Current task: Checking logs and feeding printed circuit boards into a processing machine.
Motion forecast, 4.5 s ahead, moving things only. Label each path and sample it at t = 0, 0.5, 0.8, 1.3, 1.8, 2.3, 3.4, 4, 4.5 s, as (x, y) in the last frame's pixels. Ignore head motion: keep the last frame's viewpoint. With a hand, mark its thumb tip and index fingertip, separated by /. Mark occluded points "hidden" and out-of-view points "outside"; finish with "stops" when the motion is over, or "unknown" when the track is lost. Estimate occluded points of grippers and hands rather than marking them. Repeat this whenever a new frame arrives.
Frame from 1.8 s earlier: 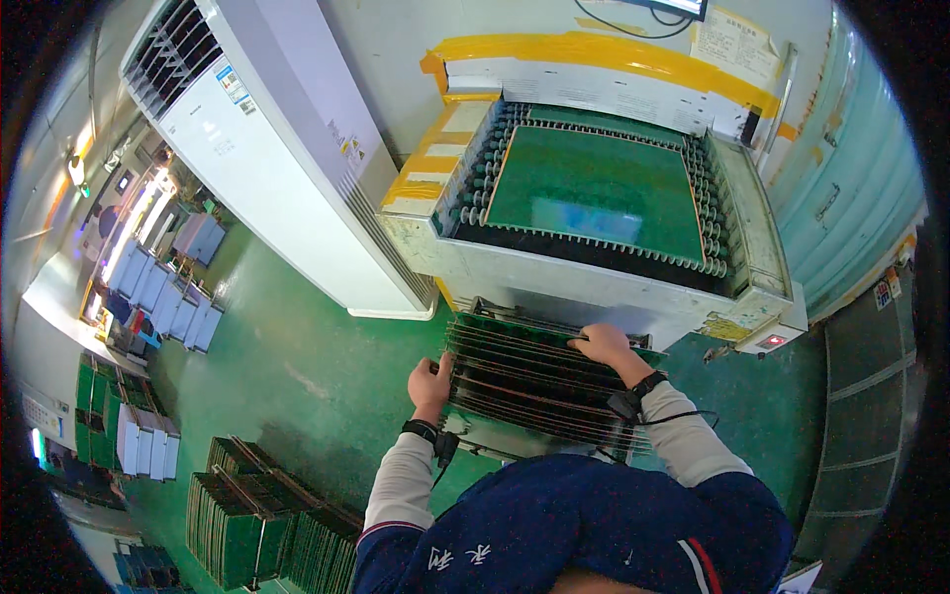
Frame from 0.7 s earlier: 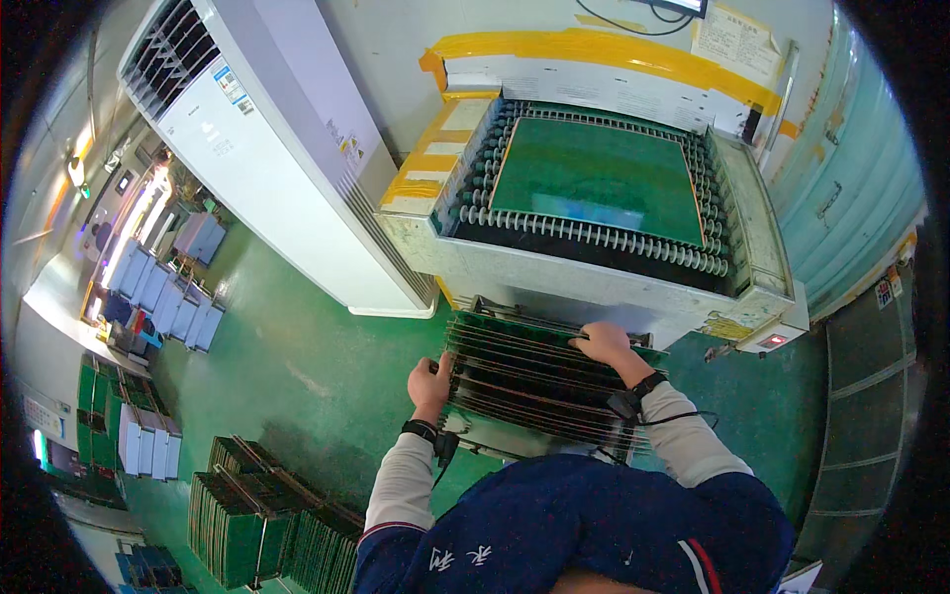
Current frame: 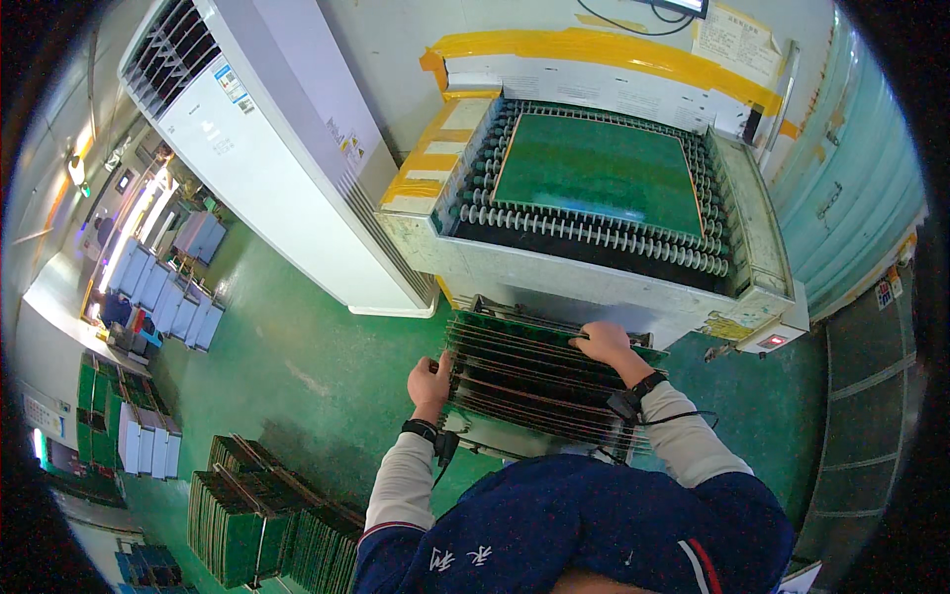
green printed circuit board: (552, 333) (551, 332) (552, 332) (552, 333) (552, 333) (552, 332) (552, 332) (551, 332) (567, 311)
right hand: (570, 343)/(584, 340) (569, 343)/(583, 339) (569, 343)/(585, 340) (570, 344)/(584, 340) (570, 343)/(584, 340) (570, 344)/(584, 339) (569, 344)/(585, 340) (570, 344)/(585, 340) (603, 305)/(613, 297)

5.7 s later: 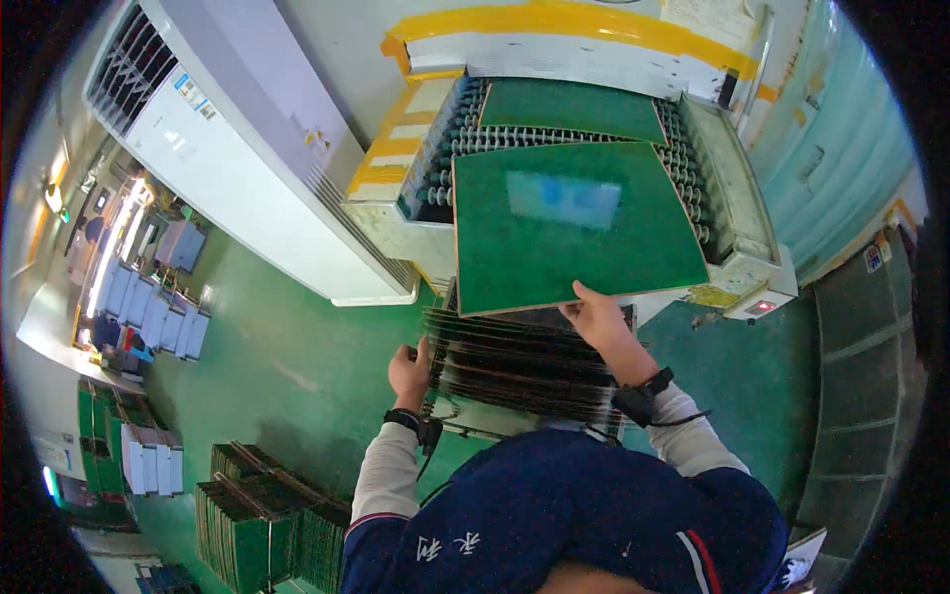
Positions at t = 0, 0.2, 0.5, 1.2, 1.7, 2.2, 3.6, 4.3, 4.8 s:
green printed circuit board: (572, 223) (565, 208) (569, 185) (562, 171) (565, 168) (563, 164) (532, 145) stops
right hand: (578, 279)/(577, 284) (568, 272)/(566, 276) (564, 255)/(559, 261) (559, 242)/(550, 251) (559, 239)/(550, 248) (552, 232)/(539, 251) (546, 328)/(559, 329) stops

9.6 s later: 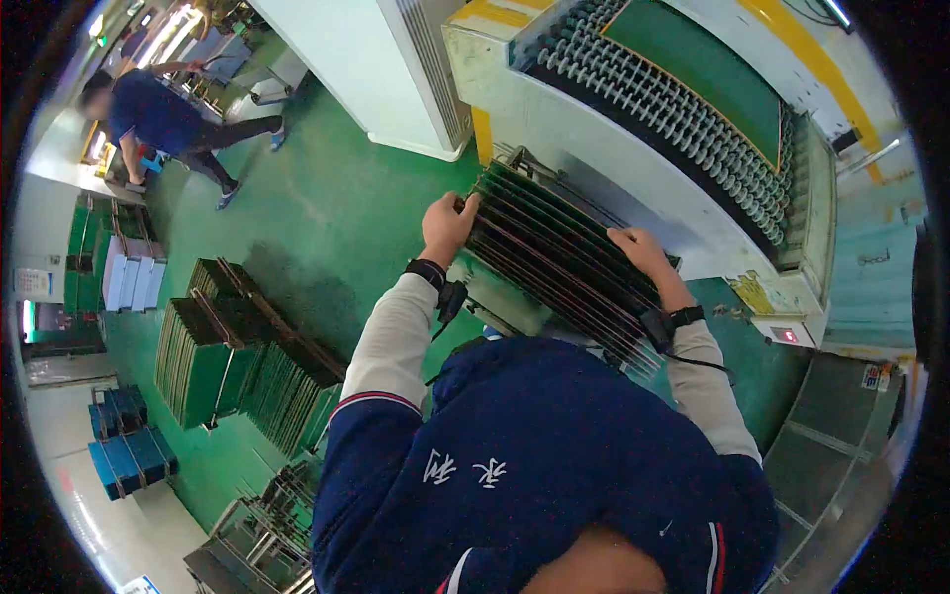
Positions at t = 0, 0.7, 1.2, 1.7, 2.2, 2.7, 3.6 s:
green printed circuit board: (576, 220) (585, 215) (583, 212) (592, 220) (585, 231) (589, 221) (714, 142)
left hand: (479, 195)/(460, 208) (478, 197)/(460, 207) (511, 222)/(499, 187) (561, 240)/(554, 194) stops
right hand: (609, 232)/(619, 243) (608, 230)/(621, 242) (609, 228)/(618, 238) (605, 232)/(616, 242) (598, 246)/(611, 255) (618, 234)/(625, 243) (717, 212)/(713, 212)

